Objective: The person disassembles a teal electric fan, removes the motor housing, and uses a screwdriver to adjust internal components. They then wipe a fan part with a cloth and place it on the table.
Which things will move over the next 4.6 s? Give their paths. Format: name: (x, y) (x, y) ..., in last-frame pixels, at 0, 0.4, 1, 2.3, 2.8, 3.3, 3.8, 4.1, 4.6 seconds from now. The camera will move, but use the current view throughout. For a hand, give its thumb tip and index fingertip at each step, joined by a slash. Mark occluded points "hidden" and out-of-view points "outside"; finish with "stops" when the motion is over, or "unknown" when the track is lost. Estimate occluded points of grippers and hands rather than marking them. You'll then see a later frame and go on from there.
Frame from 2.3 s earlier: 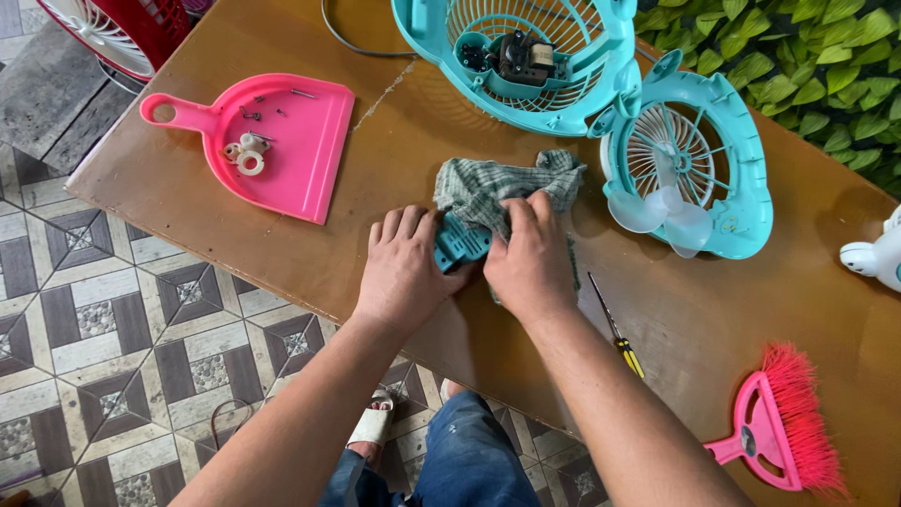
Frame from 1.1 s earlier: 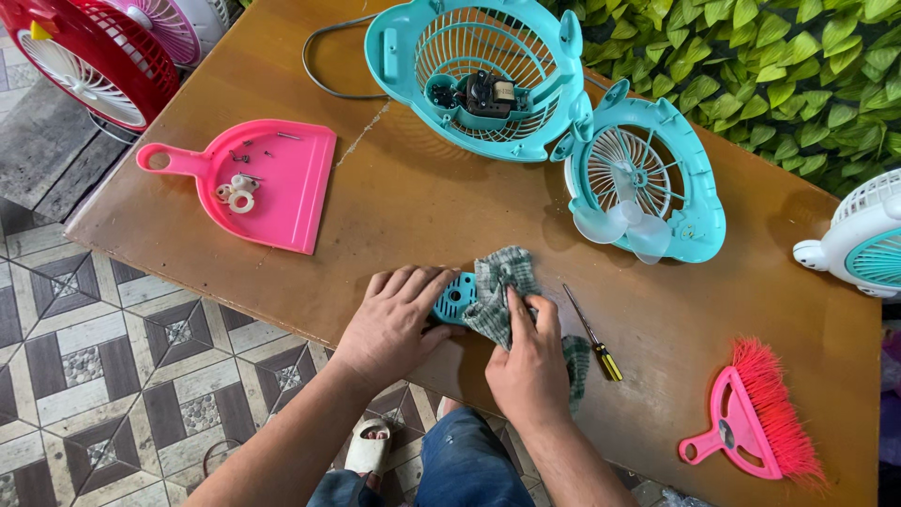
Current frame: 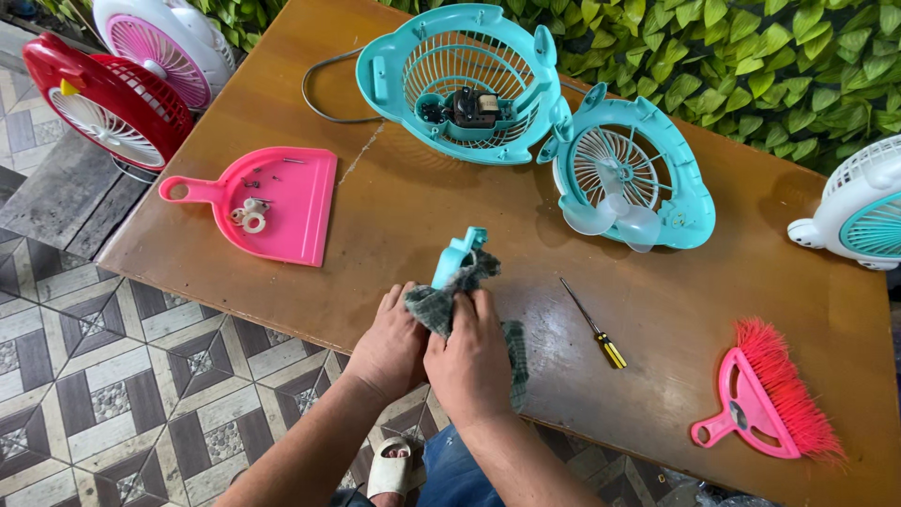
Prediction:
small teal slotted motor cover: (458, 262) (434, 306) (413, 291) (419, 287) (421, 287) (417, 281) (458, 291) (456, 297) (446, 301)
green checked cloth: (462, 303) (487, 346) (471, 287) (474, 280) (472, 274) (474, 278) (543, 323) (540, 320) (498, 299)
left hand: (441, 348)/(447, 301) (428, 290)/(409, 244) (421, 294)/(384, 244) (429, 317)/(393, 259) (427, 315)/(394, 257) (424, 308)/(388, 254) (429, 244)/(418, 318) (439, 317)/(387, 245) (457, 337)/(430, 276)
right hand: (440, 319)/(453, 298) (463, 311)/(449, 309) (469, 339)/(463, 288) (464, 333)/(481, 284) (459, 330)/(475, 281) (466, 334)/(472, 290) (514, 355)/(527, 317) (509, 353)/(523, 316) (488, 333)/(485, 296)

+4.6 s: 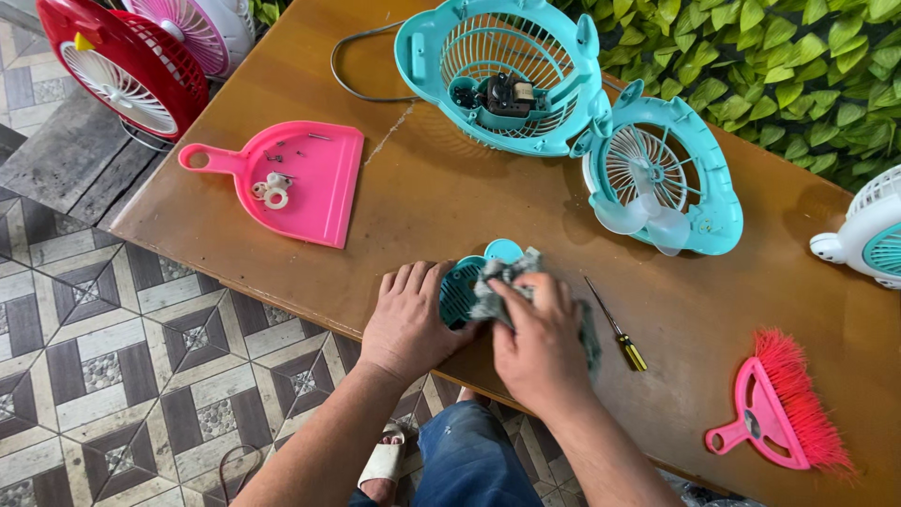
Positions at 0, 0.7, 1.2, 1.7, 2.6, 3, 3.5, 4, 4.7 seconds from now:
green checked cloth: (518, 289) (538, 301) (533, 285) (525, 289) (506, 281) (581, 285) (534, 252) (541, 261) (565, 312)
left hand: (473, 325)/(448, 261) (464, 327)/(441, 266) (464, 321)/(442, 268) (458, 322)/(438, 266) (471, 317)/(438, 265) (470, 313)/(440, 258) (472, 314)/(444, 259) (471, 313)/(445, 257) (412, 287)/(460, 218)
right hand: (506, 322)/(505, 285) (484, 303)/(489, 289) (479, 296)/(477, 280) (477, 293)/(479, 269) (474, 294)/(468, 275) (594, 260)/(601, 255) (501, 274)/(496, 249) (509, 278)/(511, 253) (518, 333)/(526, 303)

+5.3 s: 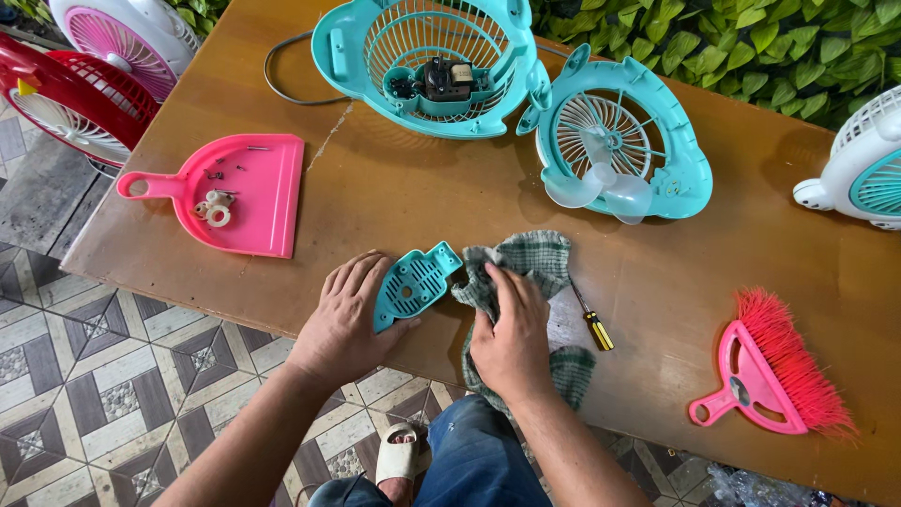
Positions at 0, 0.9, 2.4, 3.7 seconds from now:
small teal slotted motor cover: (414, 283) (415, 264) (422, 260) (416, 266)
green checked cloth: (524, 289) (455, 318) (472, 357) (419, 359)
left hand: (417, 322)/(393, 253) (407, 308)/(386, 246) (406, 277)/(384, 317) (414, 301)/(390, 239)
right hand: (478, 310)/(491, 261) (431, 326)/(459, 269) (506, 340)/(519, 318) (443, 302)/(464, 251)

